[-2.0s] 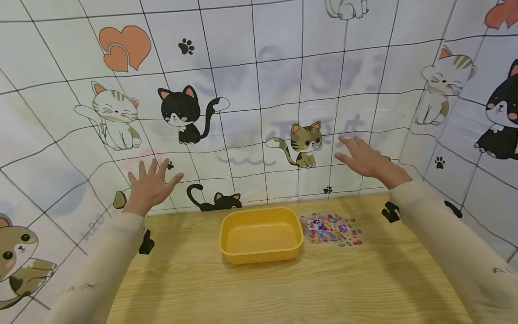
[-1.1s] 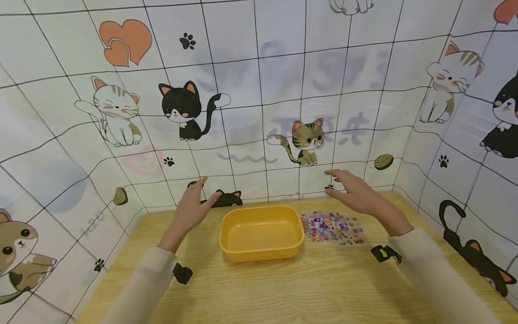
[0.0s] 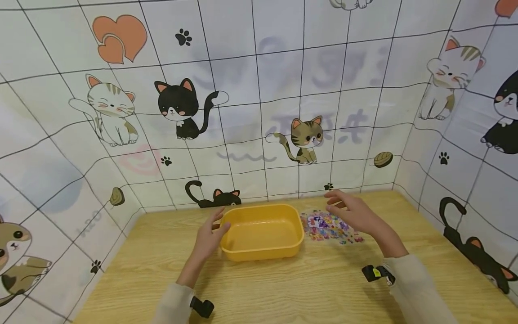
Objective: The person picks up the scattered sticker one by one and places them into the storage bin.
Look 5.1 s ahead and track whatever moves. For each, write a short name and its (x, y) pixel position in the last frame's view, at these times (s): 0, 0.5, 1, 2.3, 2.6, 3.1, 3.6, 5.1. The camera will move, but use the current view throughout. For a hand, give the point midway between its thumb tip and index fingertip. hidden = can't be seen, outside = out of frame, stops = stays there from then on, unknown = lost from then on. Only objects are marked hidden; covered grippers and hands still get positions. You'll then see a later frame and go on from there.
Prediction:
left hand: (229, 215) (232, 222) stops
right hand: (329, 202) (331, 204) (334, 205) (344, 221) (345, 224) (346, 227) (347, 228) (351, 226)

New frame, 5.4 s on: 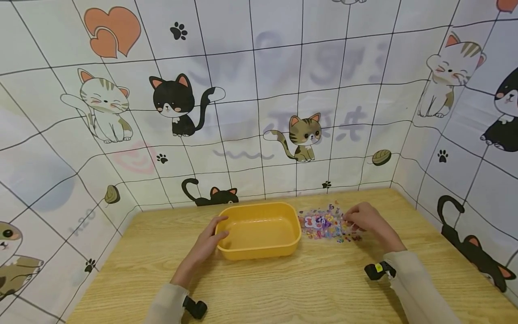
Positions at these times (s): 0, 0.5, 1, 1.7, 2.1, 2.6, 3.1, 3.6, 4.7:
clear sticker sheet with purple pony: (328, 221) (329, 217) (330, 213) (330, 210) (330, 208) (330, 204) (328, 201) stops
right hand: (348, 219) (347, 213) (348, 210) (348, 206) (345, 204) (345, 200) stops

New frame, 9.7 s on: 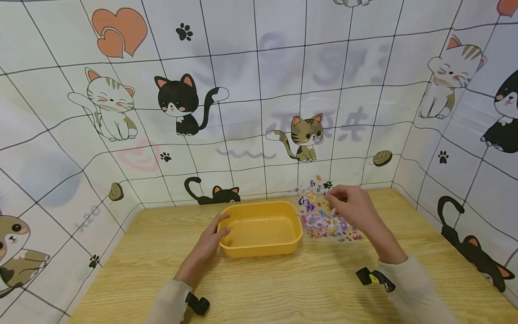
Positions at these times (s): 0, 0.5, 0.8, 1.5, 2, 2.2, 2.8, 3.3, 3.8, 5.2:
clear sticker sheet with purple pony: (313, 202) (303, 205) (296, 206) (275, 215) (268, 218) (268, 218) (266, 225) (266, 225) (265, 230) (261, 231)
right hand: (329, 198) (321, 199) (314, 200) (291, 207) (282, 212) (282, 214) (278, 220) (281, 218) (280, 224) (278, 227)

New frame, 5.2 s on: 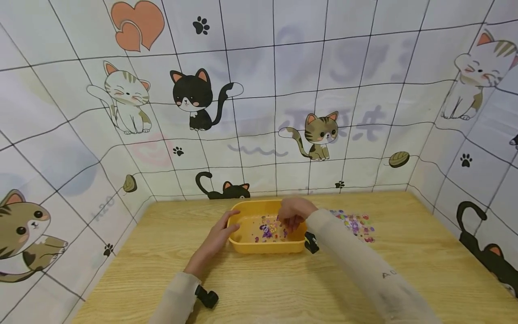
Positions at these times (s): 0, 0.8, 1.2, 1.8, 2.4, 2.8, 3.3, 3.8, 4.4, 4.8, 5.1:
right hand: (288, 226) (289, 221) (290, 216) (283, 211) (298, 209) (307, 210) (319, 213) (329, 212) (334, 214) (336, 213) (340, 213)

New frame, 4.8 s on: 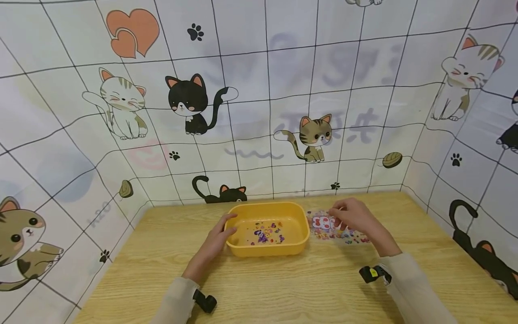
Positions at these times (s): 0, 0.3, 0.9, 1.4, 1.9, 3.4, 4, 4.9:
sticker sheet with red and white design: (326, 223) (326, 223) (326, 223) (326, 223) (328, 224) (334, 222) (340, 223) (340, 224)
right hand: (332, 214) (336, 213) (340, 213) (342, 215) (355, 217) (364, 226) (364, 224) (364, 231)

